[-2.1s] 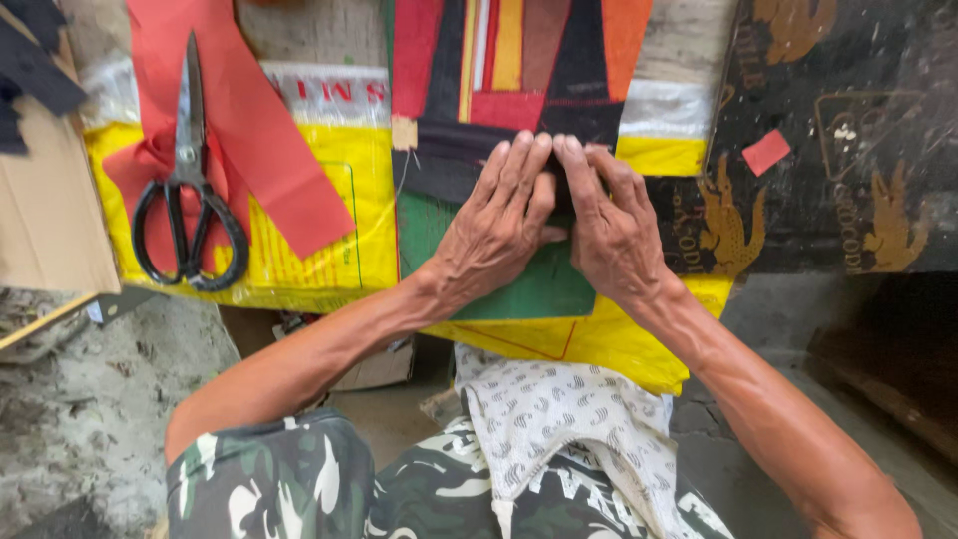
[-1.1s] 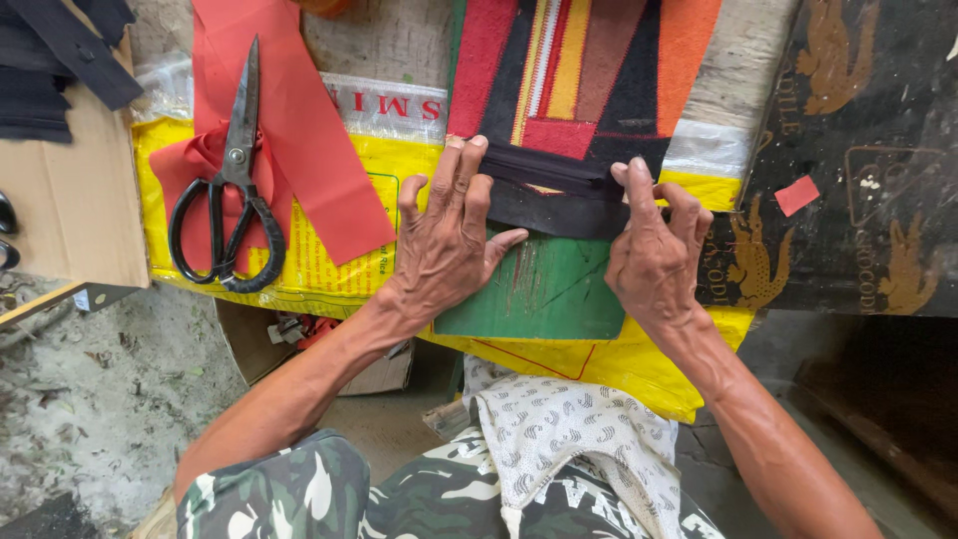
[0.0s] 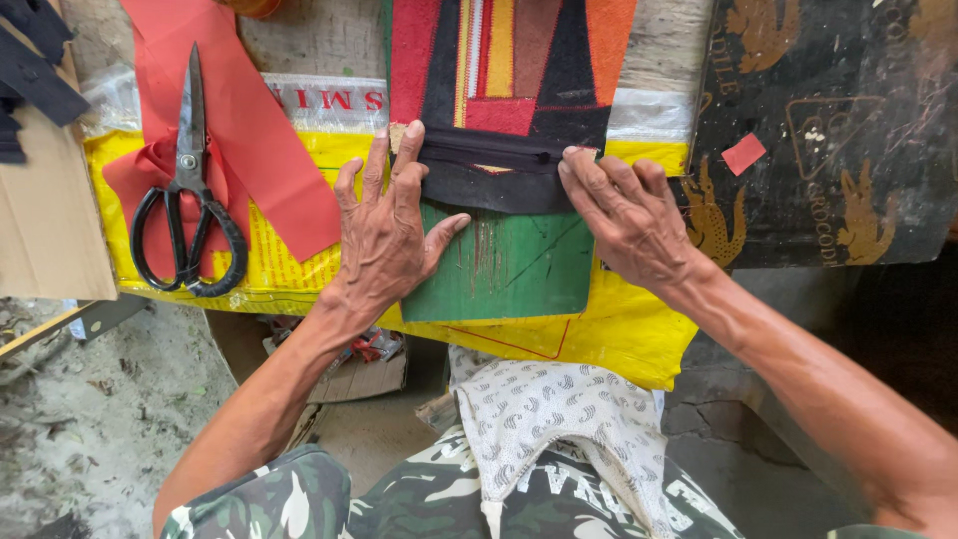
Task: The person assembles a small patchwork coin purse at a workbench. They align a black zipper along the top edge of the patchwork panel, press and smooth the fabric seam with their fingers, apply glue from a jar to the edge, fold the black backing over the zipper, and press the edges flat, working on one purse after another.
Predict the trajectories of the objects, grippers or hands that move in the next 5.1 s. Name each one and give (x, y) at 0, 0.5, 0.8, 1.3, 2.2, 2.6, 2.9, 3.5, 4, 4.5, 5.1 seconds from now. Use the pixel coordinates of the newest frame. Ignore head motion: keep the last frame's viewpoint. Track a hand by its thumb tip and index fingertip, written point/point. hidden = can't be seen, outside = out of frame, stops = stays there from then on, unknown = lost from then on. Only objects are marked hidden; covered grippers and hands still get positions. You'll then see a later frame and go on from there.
patchwork purse panel with black zipper: (506, 81) (509, 85) (506, 87) (504, 85) (515, 74) (502, 70) (505, 59) (513, 82) (505, 181) (512, 146) outside
left hand: (459, 223)/(420, 170) (478, 230)/(447, 173) (538, 248)/(521, 197) (468, 233)/(439, 189) (491, 149)/(488, 133) (423, 147)/(420, 135) (411, 154)/(425, 121) (385, 141)/(368, 98) (309, 155)/(382, 151) (416, 134)/(417, 107) outside
right hand: (604, 207)/(571, 165) (604, 195)/(578, 164) (564, 224)/(542, 186) (602, 219)/(575, 185) (565, 166)/(567, 150) (578, 166)/(579, 158) (580, 165)/(579, 153) (607, 32)/outside (681, 239)/(641, 228) (599, 103)/(631, 35) outside

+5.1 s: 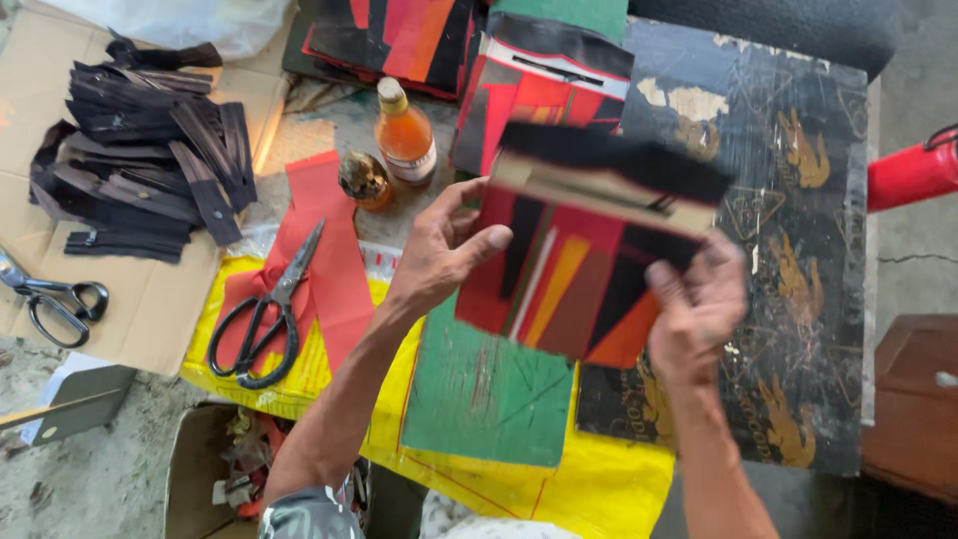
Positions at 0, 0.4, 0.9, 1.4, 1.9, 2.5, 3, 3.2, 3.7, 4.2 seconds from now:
patchwork purse panel with black zipper: (584, 247) (600, 64) (549, 118) (554, 123) (556, 134) stops
small glass glue jar: (371, 189) (371, 189) (371, 189) (371, 189) (363, 185) (375, 220) (628, 336) (631, 313) (628, 321) (621, 325)
dark glue-crusted jar lid: (359, 175) (359, 175) (359, 175) (359, 175) (355, 171) (346, 203) (641, 305) (643, 282) (621, 284) (366, 191)
left hand: (499, 234)/(492, 193) (509, 99)/(482, 69) (492, 166)/(475, 137) (492, 173)/(477, 150) (390, 181)/(348, 146) (385, 208)/(365, 187) (655, 355)/(671, 300) (677, 312)/(670, 291) (653, 288)/(642, 278) (364, 214)/(350, 169)
right hand: (651, 266)/(697, 226) (668, 89)/(713, 45) (608, 148)/(638, 104) (605, 160)/(631, 114) (593, 271)/(607, 265) (582, 240)/(615, 189) (610, 389)/(578, 329) (595, 355)/(589, 305) (583, 333)/(602, 282) (597, 340)/(632, 297)

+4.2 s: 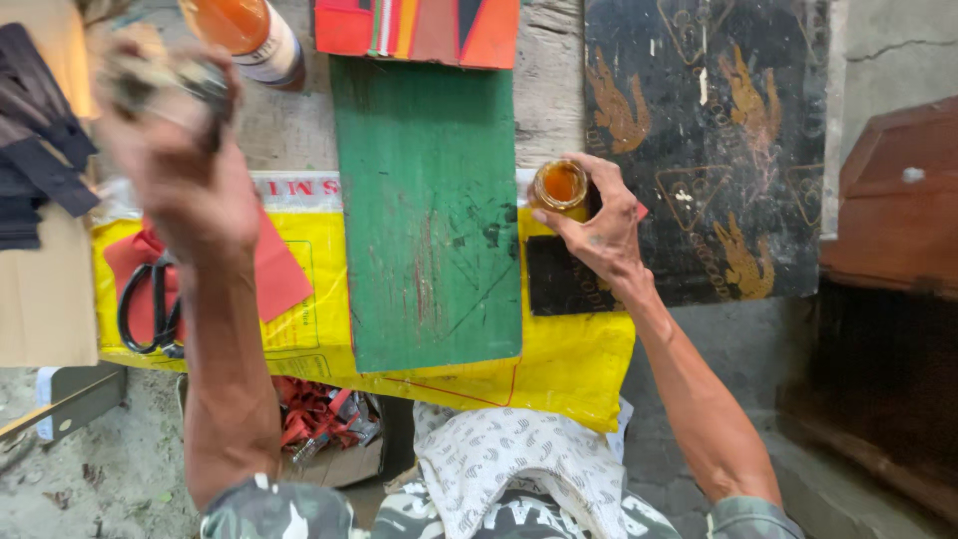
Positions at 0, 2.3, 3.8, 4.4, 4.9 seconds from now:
small glass glue jar: (558, 190) (501, 109) (574, 187) (723, 190) (608, 123)
dark glue-crusted jar lid: (165, 87) (296, 157) stops
stack of slotted patchwork panels: hidden outside (428, 76) stops
slotted patchwork panel with orange triangle: hidden hidden (426, 5) (593, 195) (617, 257)
left hand: (189, 122)/(153, 64) outside outside (549, 208)/(541, 153) (571, 272)/(565, 244)
right hand: (541, 213)/(570, 155) outside (549, 189)/(594, 133) (683, 200)/(784, 134) (582, 146)/(651, 41)

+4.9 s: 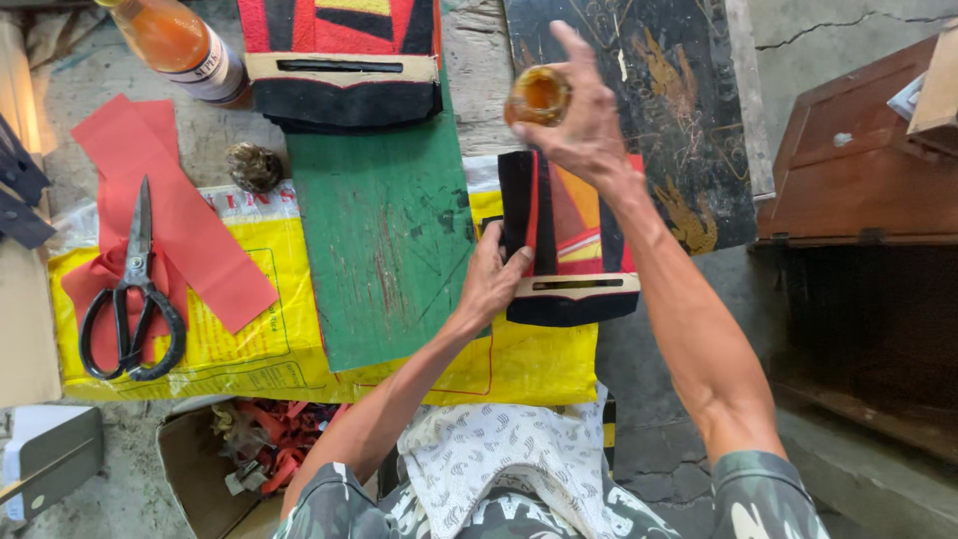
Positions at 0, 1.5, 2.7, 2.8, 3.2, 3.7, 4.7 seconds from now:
small glass glue jar: (537, 100) (671, 148) stops
slotted patchwork panel with orange triangle: (572, 232) (552, 200) (563, 226) (562, 226) (563, 228) stops
left hand: (530, 251)/(522, 227) (498, 211)/(492, 162) (509, 245)/(512, 196) (509, 246)/(511, 197) (511, 251)/(513, 202) (510, 256)/(512, 208) (511, 256)/(513, 210)
right hand: (521, 128)/(564, 24) (702, 171)/(677, 147) (616, 331)/(628, 275) (604, 345)/(625, 273) (598, 343)/(627, 268) (595, 340)/(623, 266) (573, 352)/(583, 273)

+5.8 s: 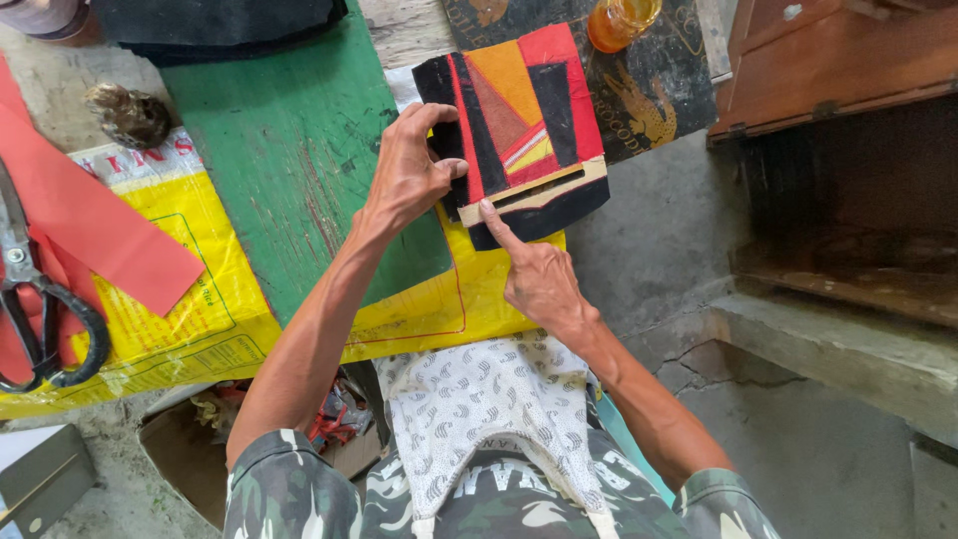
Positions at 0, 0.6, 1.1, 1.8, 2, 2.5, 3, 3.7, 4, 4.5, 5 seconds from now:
slotted patchwork panel with orange triangle: (515, 135) (515, 135) (518, 141) (482, 121) (505, 173) (518, 185) (522, 199) (526, 209) stops
left hand: (461, 168)/(454, 114) (464, 162)/(458, 108) (510, 94)/(517, 36) (432, 181)/(417, 121) (468, 232)/(465, 215) (476, 246)/(472, 225) (474, 250)/(476, 229) (493, 267)/(477, 226) (494, 281)/(479, 234) stops
right hand: (524, 262)/(490, 197) (525, 261)/(483, 203) (673, 161)/(676, 105) (725, 163)/(821, 114) (690, 137)/(740, 79) (677, 40)/(640, 13) (660, 36)/(626, 17) (733, 106)/(724, 82) (573, 232)/(589, 153) (562, 227)/(576, 144) (535, 240)/(530, 159)

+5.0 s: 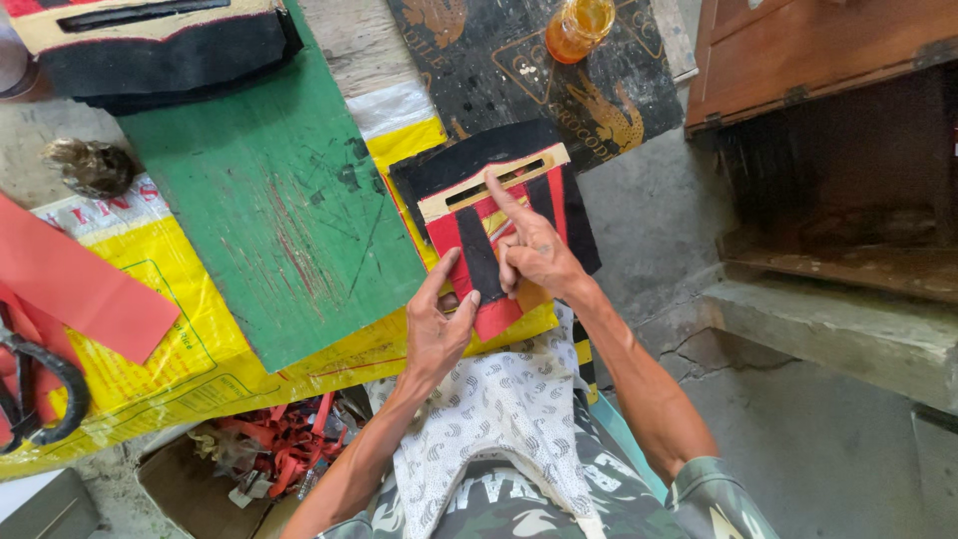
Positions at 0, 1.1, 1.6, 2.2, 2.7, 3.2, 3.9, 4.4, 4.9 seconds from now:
slotted patchwork panel with orange triangle: (497, 228) (505, 224) (502, 223) (504, 222) (500, 229) (499, 228) (505, 228) (499, 219) outside
left hand: (475, 296)/(456, 248) (475, 293)/(456, 247) (474, 293)/(455, 247) (474, 294)/(454, 247) (475, 293)/(456, 246) (475, 295)/(455, 248) (475, 294)/(456, 248) (472, 280)/(447, 231) outside
right hand: (511, 253)/(500, 174) (488, 261)/(454, 185) (485, 274)/(448, 200) (491, 252)/(451, 207) (592, 203)/(559, 158) (590, 197)/(558, 156) (490, 234)/(455, 193) (614, 119)/(636, 56) (556, 61)/outside

